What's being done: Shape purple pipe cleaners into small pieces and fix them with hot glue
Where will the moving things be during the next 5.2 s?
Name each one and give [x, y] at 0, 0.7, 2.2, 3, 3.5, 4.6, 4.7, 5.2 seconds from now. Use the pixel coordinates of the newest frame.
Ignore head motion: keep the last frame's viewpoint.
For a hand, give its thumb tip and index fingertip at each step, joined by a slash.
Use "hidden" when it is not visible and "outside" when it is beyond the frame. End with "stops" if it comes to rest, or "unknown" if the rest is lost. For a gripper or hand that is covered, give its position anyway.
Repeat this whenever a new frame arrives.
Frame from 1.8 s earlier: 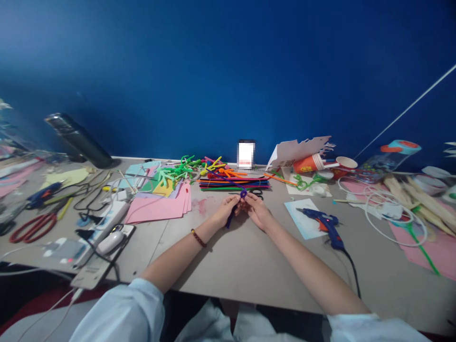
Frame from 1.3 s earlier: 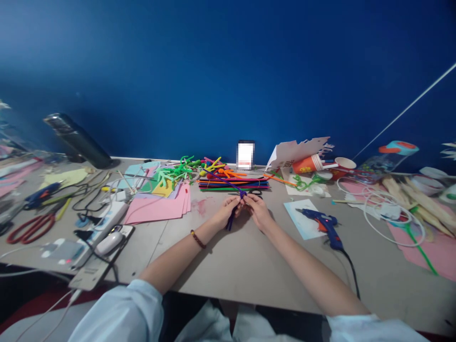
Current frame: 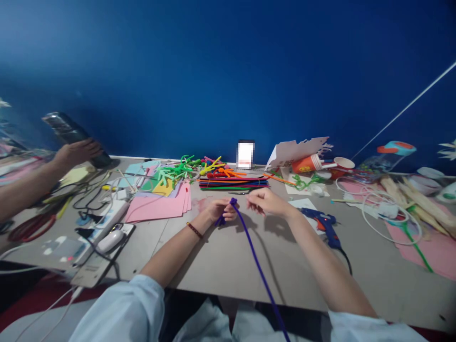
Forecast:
purple pipe cleaner bunch: [234, 203] [236, 204] [235, 193] [236, 193] stops
left hand: [232, 206]/[227, 208] [234, 205]/[232, 207] [234, 194]/[231, 199] [237, 194]/[233, 201] [237, 193]/[236, 201] [237, 192]/[238, 198] stops
right hand: [246, 199]/[247, 210] [237, 201]/[237, 204] [236, 198]/[238, 199] [237, 190]/[237, 190] [239, 189]/[237, 191] [243, 188]/[244, 189] [241, 190]/[243, 190] [238, 191]/[241, 191]

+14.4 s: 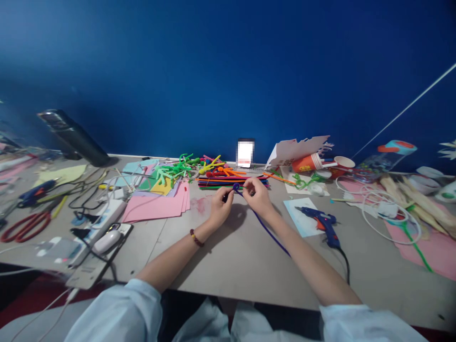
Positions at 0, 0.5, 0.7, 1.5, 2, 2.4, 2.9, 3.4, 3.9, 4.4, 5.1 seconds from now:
right hand: [245, 189]/[244, 187] [235, 194]/[237, 192] [234, 194]/[234, 195] [238, 189]/[240, 187] [239, 190]/[239, 188] [239, 190]/[239, 192] [238, 189]/[238, 190] [240, 187]/[240, 191] [238, 189]/[238, 191] [240, 188]/[239, 188] [238, 191]/[238, 191]

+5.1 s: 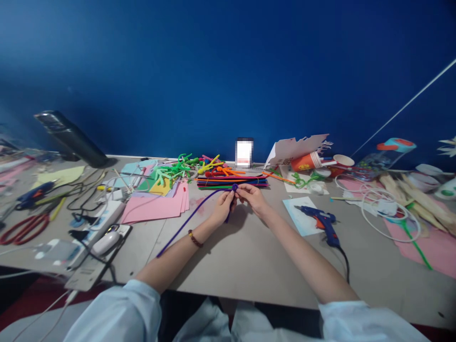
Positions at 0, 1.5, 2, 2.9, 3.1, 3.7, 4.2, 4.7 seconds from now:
purple pipe cleaner bunch: [234, 189] [235, 189] [235, 193] [238, 199] [239, 194] [239, 195] [238, 193] [237, 192]
left hand: [234, 191]/[235, 200] [236, 191]/[236, 198] [232, 194]/[238, 197] [238, 200]/[244, 203] [236, 196]/[238, 194] [238, 199]/[240, 196] [236, 198]/[237, 195] [233, 196]/[236, 194]
right hand: [236, 190]/[236, 191] [238, 190]/[238, 190] [243, 186]/[239, 189] [241, 201]/[245, 201] [241, 195]/[245, 198] [244, 200]/[242, 197] [244, 194]/[241, 194] [243, 193]/[238, 195]

